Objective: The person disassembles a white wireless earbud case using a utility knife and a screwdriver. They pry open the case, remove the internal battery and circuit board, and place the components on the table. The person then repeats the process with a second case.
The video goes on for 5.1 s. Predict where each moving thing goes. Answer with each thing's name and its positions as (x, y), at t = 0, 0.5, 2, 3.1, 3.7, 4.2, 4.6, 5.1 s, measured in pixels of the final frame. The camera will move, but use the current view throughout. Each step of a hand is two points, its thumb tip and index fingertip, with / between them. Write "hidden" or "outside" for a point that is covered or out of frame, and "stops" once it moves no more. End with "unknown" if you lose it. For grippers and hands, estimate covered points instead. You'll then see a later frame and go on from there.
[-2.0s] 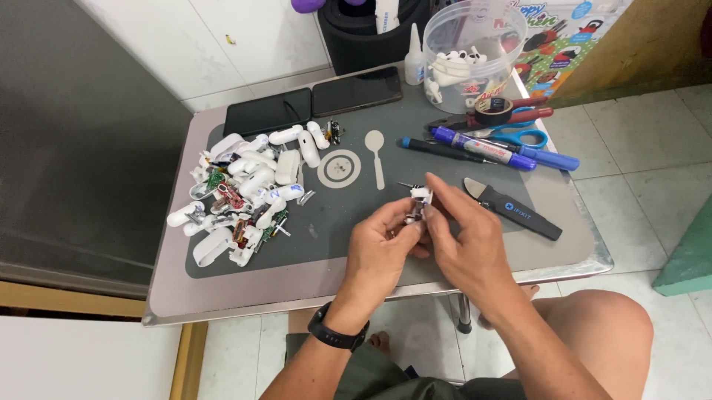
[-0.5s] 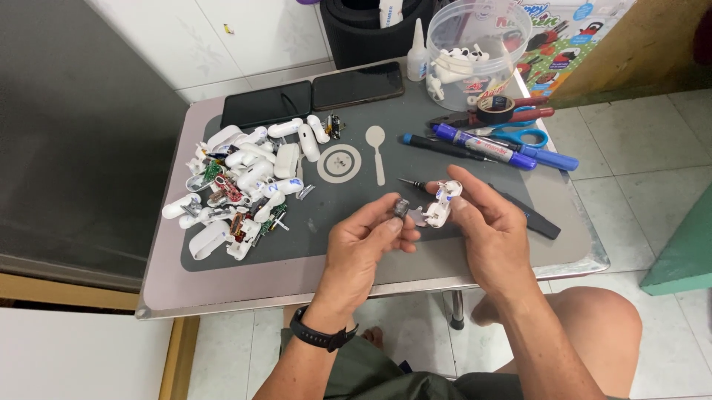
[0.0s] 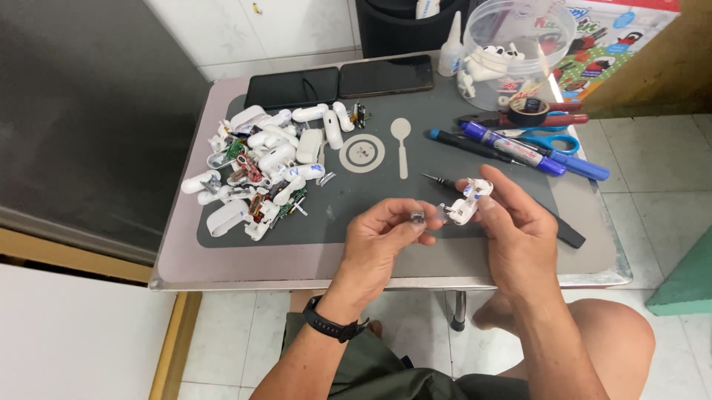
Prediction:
white plastic inner frame with blue marks: (469, 201) (475, 199) (393, 90) (382, 101) stops
small gray metal hinge piece: (418, 217) (413, 203) hidden hidden hidden hidden hidden hidden
white earbud case (outer shell): hidden hidden hidden hidden hidden (548, 2) (439, 259) (415, 245)
left hand: (423, 224)/(424, 209) (406, 216)/(414, 199) (387, 112)/(399, 105) (551, 45)/(538, 66) (488, 53)/(486, 56) outside (451, 220)/(451, 242) (423, 264)/(426, 253)

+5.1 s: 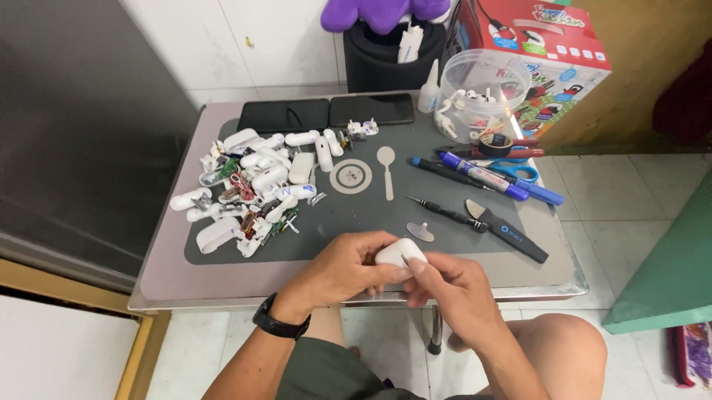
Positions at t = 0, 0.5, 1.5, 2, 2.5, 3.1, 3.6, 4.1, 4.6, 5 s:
white earbud case (outer shell): (398, 257) (392, 253) (387, 241) (344, 227) (344, 237) (354, 244) (361, 256) (358, 255) (366, 261) (378, 273)
blue-handled flathead screwdriver: (535, 191) (535, 191) (535, 191) (535, 191) (539, 193) (556, 220) (432, 295) (409, 291) (433, 295) (437, 298)
left hand: (406, 273)/(408, 264) (398, 266)/(404, 252) (384, 265)/(385, 215) (303, 206)/(353, 215) (366, 239)/(367, 224) (382, 248)/(376, 239) (378, 259)/(373, 238) (387, 260)/(383, 240) (401, 276)/(386, 266) (409, 302)/(401, 284)
right hand: (414, 261)/(399, 276) (408, 264)/(404, 255) (390, 269)/(389, 257) (411, 272)/(408, 257) (542, 204)/(534, 176) (549, 259)/(543, 211) (424, 298)/(423, 279) (414, 297)/(404, 287) (425, 299)/(417, 283) (438, 302)/(420, 287)

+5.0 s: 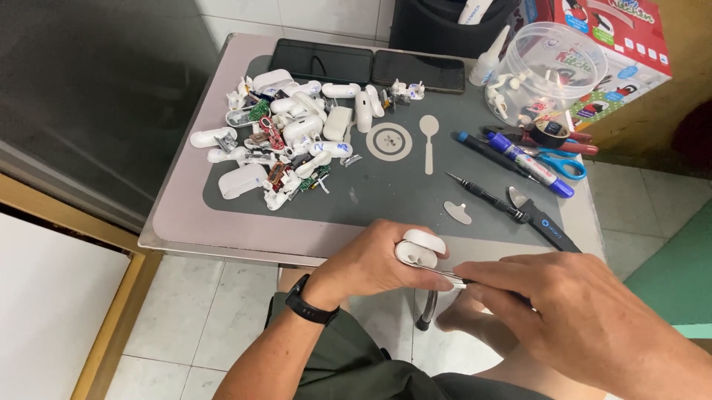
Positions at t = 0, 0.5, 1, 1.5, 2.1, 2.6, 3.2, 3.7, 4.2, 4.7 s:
white earbud case (outer shell): (417, 251) (423, 229) (423, 242) (427, 219) (434, 221) (436, 239) (434, 222) (434, 222) (448, 207) (469, 221)
blue-handled flathead screwdriver: (481, 287) (472, 273) (493, 285) (463, 257) (471, 249) (476, 265) (471, 251) (511, 263) (498, 236) (516, 232)
left hand: (451, 286)/(438, 265) (454, 256)/(429, 252) (450, 275)/(428, 261) (449, 246)/(425, 243) (463, 242)/(446, 238) (446, 260)/(437, 251) (463, 241)/(432, 239) (457, 245)/(435, 239) (464, 200)/(470, 197) (486, 220)/(475, 211)
right hand: (481, 291)/(459, 272) (472, 297)/(456, 262) (470, 287)/(455, 264) (464, 273)/(454, 253) (476, 265)/(455, 247) (482, 268)/(471, 282) (478, 268)/(465, 253) (484, 261)/(464, 247) (464, 234)/(462, 213) (459, 240)/(463, 229)

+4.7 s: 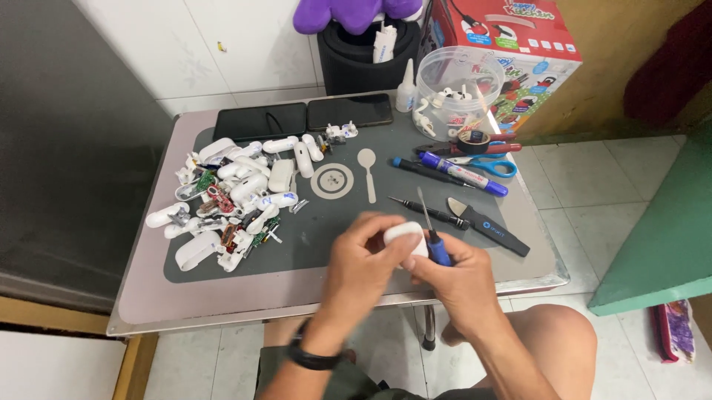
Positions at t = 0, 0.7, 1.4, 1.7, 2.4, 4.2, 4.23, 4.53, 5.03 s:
white earbud case (outer shell): (405, 239) (401, 244) (348, 254) (354, 259) (357, 253) (359, 244) (360, 244) (366, 248) (369, 245)
blue-handled flathead screwdriver: (435, 242) (428, 252) (396, 313) (382, 312) (388, 300) (384, 277) (385, 277) (388, 279) (416, 287)
left hand: (413, 236)/(408, 228) (410, 256)/(415, 242) (338, 228)/(351, 246) (334, 211)/(356, 251) (361, 223)/(357, 254) (343, 204)/(356, 237) (343, 204)/(356, 238) (357, 210)/(362, 244) (357, 207)/(366, 232)
right hand: (402, 258)/(406, 247) (404, 263)/(407, 255) (398, 316)/(381, 302) (385, 312)/(361, 306) (390, 297)/(365, 309) (386, 275)/(375, 306) (386, 276)/(376, 307) (390, 273)/(380, 302) (396, 259)/(390, 281)

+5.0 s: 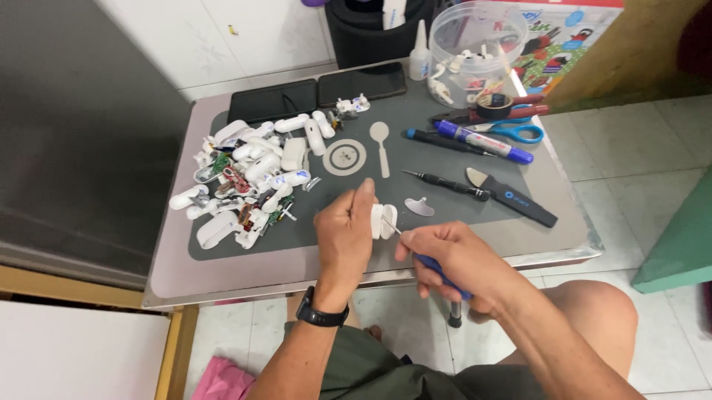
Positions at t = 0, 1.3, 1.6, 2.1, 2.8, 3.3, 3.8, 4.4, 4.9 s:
white earbud case (outer shell): (379, 221) (360, 212) (354, 224) (371, 233) (368, 112) (373, 115) stops
earbud case insert with circuit board and lid: hidden (383, 203) (373, 188) (373, 188) (373, 188) (393, 204) (401, 213) (373, 199) (362, 195)
blue-handled flathead screwdriver: (428, 263) (417, 228) (458, 214) (447, 207) (459, 200) (451, 205) (439, 192) (426, 231) (432, 251)
left hand: (367, 183)/(377, 209) (351, 184)/(363, 202) (344, 187)/(354, 209) (372, 250)/(374, 213) (386, 118)/(358, 129) (406, 220)/(393, 180) (399, 220)/(391, 201) (375, 203)/(370, 184) (357, 192)/(354, 177)
right hand: (407, 235)/(401, 257) (423, 229)/(411, 248) (452, 220)/(449, 197) (454, 214)/(446, 195) (466, 208)/(461, 187) (411, 216)/(423, 195) (412, 205)/(412, 208) (439, 227)/(428, 238) (419, 248)/(413, 229)

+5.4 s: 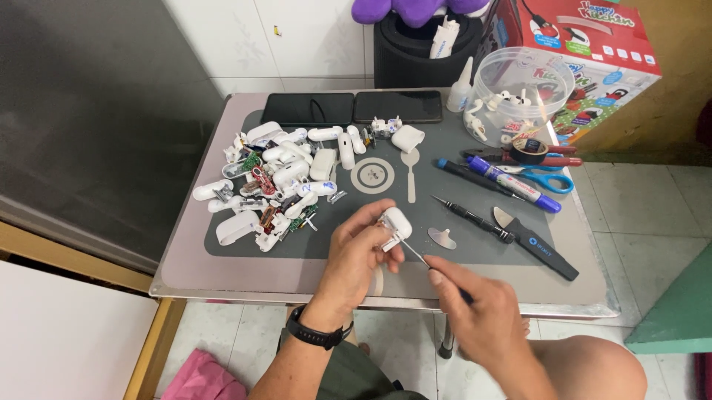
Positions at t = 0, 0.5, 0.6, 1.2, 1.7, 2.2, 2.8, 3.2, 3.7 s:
earbud case insert with circuit board and lid: (393, 228) (391, 227) (393, 224) (407, 230) (412, 235) (426, 239) (457, 138) (445, 141) (445, 141)
blue-handled flathead screwdriver: (449, 283) (427, 279) (421, 274) (442, 231) (446, 233) (457, 236) (453, 242) (450, 233) (562, 244)
left hand: (389, 228)/(395, 207) (385, 211)/(389, 197) (385, 212)/(387, 195) (400, 226)/(403, 207) (414, 231)/(411, 214) (435, 238)/(440, 243) (449, 132)/(442, 139) (409, 184)/(405, 178) (374, 262)/(381, 263)
right hand: (439, 275)/(426, 260) (417, 272)/(413, 255) (416, 270)/(413, 250) (422, 238)/(435, 211) (428, 239)/(436, 224) (441, 241)/(439, 230) (441, 239)/(434, 230) (461, 238)/(449, 221) (547, 239)/(559, 224)

